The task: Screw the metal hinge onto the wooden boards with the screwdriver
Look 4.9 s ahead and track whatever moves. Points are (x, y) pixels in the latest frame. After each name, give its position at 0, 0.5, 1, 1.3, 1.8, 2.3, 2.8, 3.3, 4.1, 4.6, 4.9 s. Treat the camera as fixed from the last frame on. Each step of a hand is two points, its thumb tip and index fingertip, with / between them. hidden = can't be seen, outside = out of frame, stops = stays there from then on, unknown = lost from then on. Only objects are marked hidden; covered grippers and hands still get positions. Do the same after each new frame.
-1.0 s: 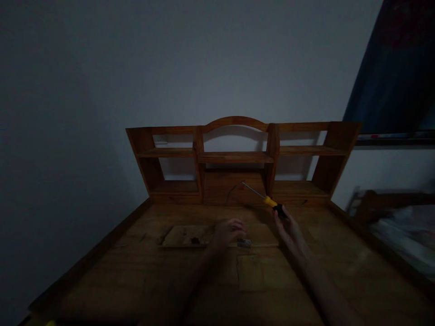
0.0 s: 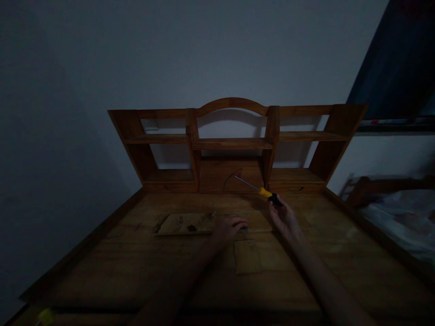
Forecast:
yellow and black screwdriver: (264, 193) (265, 191) (265, 192) (266, 191) (268, 172) (253, 193) (253, 192) (252, 192) (251, 194) (248, 197) (249, 199)
left hand: (245, 222)/(250, 224) (245, 221)/(249, 223) (247, 224)/(250, 226) (249, 235)/(247, 210) (245, 236)/(244, 215) (249, 227)/(249, 226) (248, 225)/(251, 226) (248, 225)/(249, 228) (248, 225)/(249, 228) (250, 233)/(249, 226) (241, 240)/(238, 209)
right hand: (275, 196)/(277, 196) (276, 197)/(277, 196) (276, 197)/(277, 196) (279, 196)/(280, 196) (267, 159)/(270, 157) (248, 183)/(254, 181) (249, 182)/(255, 180) (248, 182)/(254, 180) (246, 183)/(249, 178) (246, 185)/(238, 177) (247, 186)/(240, 177)

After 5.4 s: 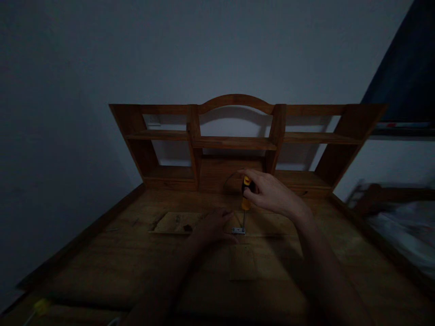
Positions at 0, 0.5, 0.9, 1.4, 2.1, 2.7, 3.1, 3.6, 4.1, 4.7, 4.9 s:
right hand: (245, 188)/(239, 174) (247, 186)/(241, 177) (244, 186)/(238, 176) (242, 186)/(237, 175) (244, 190)/(240, 181) (243, 190)/(244, 184) (244, 190)/(244, 182) (242, 188)/(240, 175) (245, 189)/(239, 174) (243, 186)/(243, 178) (243, 186)/(244, 178)

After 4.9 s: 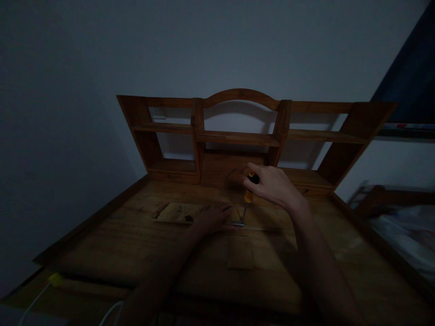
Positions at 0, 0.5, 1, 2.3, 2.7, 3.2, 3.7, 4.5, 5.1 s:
left hand: (236, 231)/(235, 208) (235, 232)/(236, 209) (235, 236)/(236, 208) (235, 221)/(235, 207) stops

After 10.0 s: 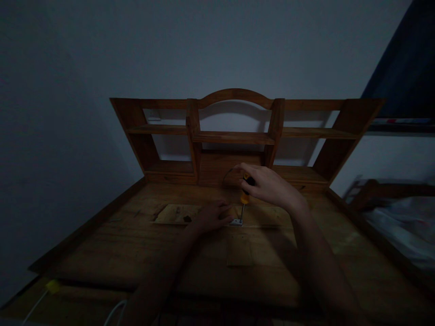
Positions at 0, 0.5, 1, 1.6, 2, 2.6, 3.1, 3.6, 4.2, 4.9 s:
right hand: (242, 181)/(236, 171) (239, 182)/(241, 175) (241, 182)/(243, 173) (243, 183)/(239, 174) (241, 181)/(240, 175) (243, 182)/(240, 174) (241, 182)/(238, 177) (238, 181)/(243, 176) stops

